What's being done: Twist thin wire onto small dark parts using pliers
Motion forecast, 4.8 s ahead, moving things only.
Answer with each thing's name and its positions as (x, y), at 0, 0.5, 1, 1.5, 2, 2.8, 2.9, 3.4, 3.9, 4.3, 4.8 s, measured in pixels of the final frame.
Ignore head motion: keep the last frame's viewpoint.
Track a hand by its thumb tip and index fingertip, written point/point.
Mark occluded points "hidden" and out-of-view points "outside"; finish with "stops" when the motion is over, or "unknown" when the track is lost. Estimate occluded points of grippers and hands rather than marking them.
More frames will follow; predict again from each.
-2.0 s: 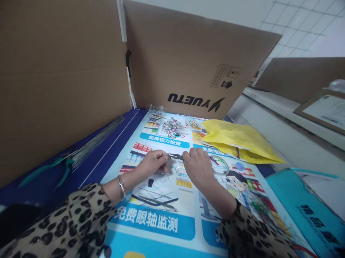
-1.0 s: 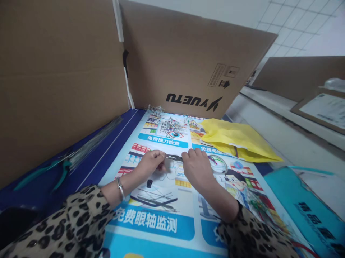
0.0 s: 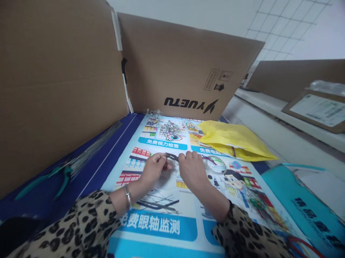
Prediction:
dark needle-nose pliers: (175, 158) (175, 158) (175, 157) (176, 159) (179, 163) (179, 164) (179, 164) (178, 164) (178, 162) (181, 160) (181, 164)
thin wire piece with small parts: (167, 160) (167, 159) (166, 159) (167, 160) (170, 165) (170, 169) (170, 169) (169, 168) (169, 165) (169, 164) (171, 169)
left hand: (168, 157)/(168, 161) (168, 157)/(168, 161) (168, 156)/(168, 160) (169, 157)/(169, 161) (170, 159)/(170, 163) (171, 163)/(169, 168) (170, 163)/(169, 169) (170, 163)/(169, 167) (171, 160)/(169, 164) (170, 160)/(170, 163) (171, 164)/(170, 169)
right hand: (184, 161)/(182, 160) (184, 160)/(182, 160) (185, 160)/(182, 159) (187, 162)/(184, 160) (182, 165)/(185, 166) (177, 169)/(185, 164) (177, 169)/(185, 164) (177, 166)/(184, 164) (179, 163)/(184, 165) (181, 162)/(185, 162) (181, 167)/(184, 165)

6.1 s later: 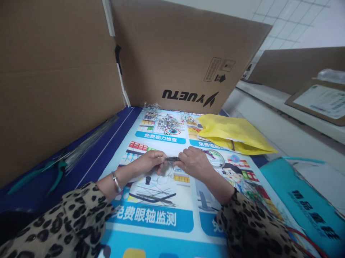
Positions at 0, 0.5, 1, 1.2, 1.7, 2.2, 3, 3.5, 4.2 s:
dark needle-nose pliers: (176, 159) (181, 151) (177, 154) (176, 155) (175, 155) (176, 157) (174, 157) (173, 156) (177, 153)
thin wire piece with small parts: (167, 163) (167, 158) (166, 157) (166, 157) (166, 159) (166, 161) (163, 156) stops
left hand: (168, 159)/(166, 164) (167, 154)/(165, 159) (165, 153)/(165, 157) (167, 154)/(166, 159) (167, 155)/(165, 160) (168, 155)/(166, 161) (163, 149)/(160, 157) (162, 148)/(159, 157) (159, 150)/(159, 148)
right hand: (174, 163)/(182, 160) (179, 153)/(186, 154) (176, 157)/(183, 156) (176, 158)/(182, 157) (176, 159)/(181, 158) (175, 160)/(181, 159) (175, 158)/(180, 162) (175, 157)/(181, 166) (177, 156)/(181, 157)

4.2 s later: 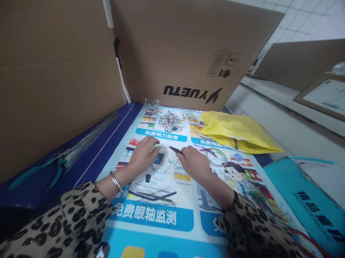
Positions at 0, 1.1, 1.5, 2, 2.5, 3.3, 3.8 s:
dark needle-nose pliers: (178, 151) (175, 152) (187, 144) (181, 151) (180, 152) (180, 153) (188, 146)
left hand: (159, 148)/(160, 145) (157, 150)/(160, 148) (142, 138)/(144, 140) (137, 151)/(139, 155) (150, 180)/(151, 185) (140, 181)/(142, 188) unknown
right hand: (178, 154)/(182, 155) (177, 154)/(178, 150) (186, 147)/(186, 146) (179, 156)/(179, 153) (178, 157)/(179, 154) (177, 157)/(178, 154) (183, 149)/(182, 148)

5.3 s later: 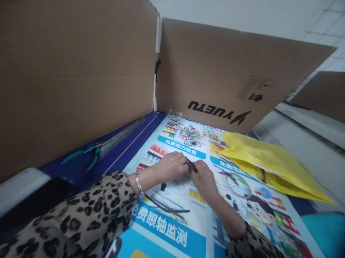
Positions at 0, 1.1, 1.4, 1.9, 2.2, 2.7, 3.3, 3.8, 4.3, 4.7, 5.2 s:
dark needle-nose pliers: (192, 167) (194, 166) (194, 166) (196, 166) (200, 163) (206, 160) stops
left hand: (185, 170)/(184, 169) (187, 170)/(185, 170) (186, 170)/(185, 170) (185, 169)/(184, 169) (182, 163)/(185, 165) (187, 161)/(187, 163) (191, 161)/(189, 162) stops
right hand: (192, 169)/(189, 170) (195, 170)/(193, 172) (195, 169)/(193, 170) (195, 169)/(192, 168) (195, 167)/(193, 166) (193, 164)/(195, 162) stops

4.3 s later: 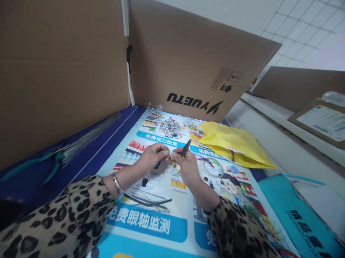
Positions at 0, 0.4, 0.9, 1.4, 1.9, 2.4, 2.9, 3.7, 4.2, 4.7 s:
dark needle-nose pliers: (185, 149) (184, 150) (184, 150) (185, 149) (175, 155) stops
left hand: (171, 152)/(169, 153) (171, 152)/(168, 154) (171, 153)/(167, 154) (164, 147)/(161, 147) (161, 145)/(157, 146) (161, 146)/(158, 147) (161, 147)/(158, 147) (162, 148)/(158, 149) (163, 149)/(160, 149) (165, 145)/(159, 145)

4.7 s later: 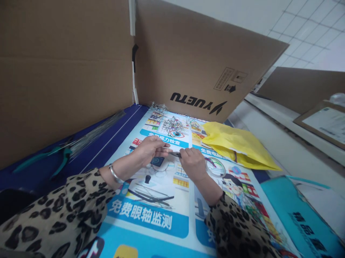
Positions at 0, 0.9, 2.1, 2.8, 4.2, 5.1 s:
left hand: (168, 144)/(162, 144) (169, 148)/(166, 148) (169, 147)/(166, 150) (170, 149)/(167, 151) (170, 151)/(170, 153) (166, 148)/(167, 149)
right hand: (182, 154)/(181, 154) (179, 160)/(179, 160) (180, 155)/(179, 152) (180, 155)/(179, 154) (174, 163)/(178, 164) (182, 159)/(183, 159)

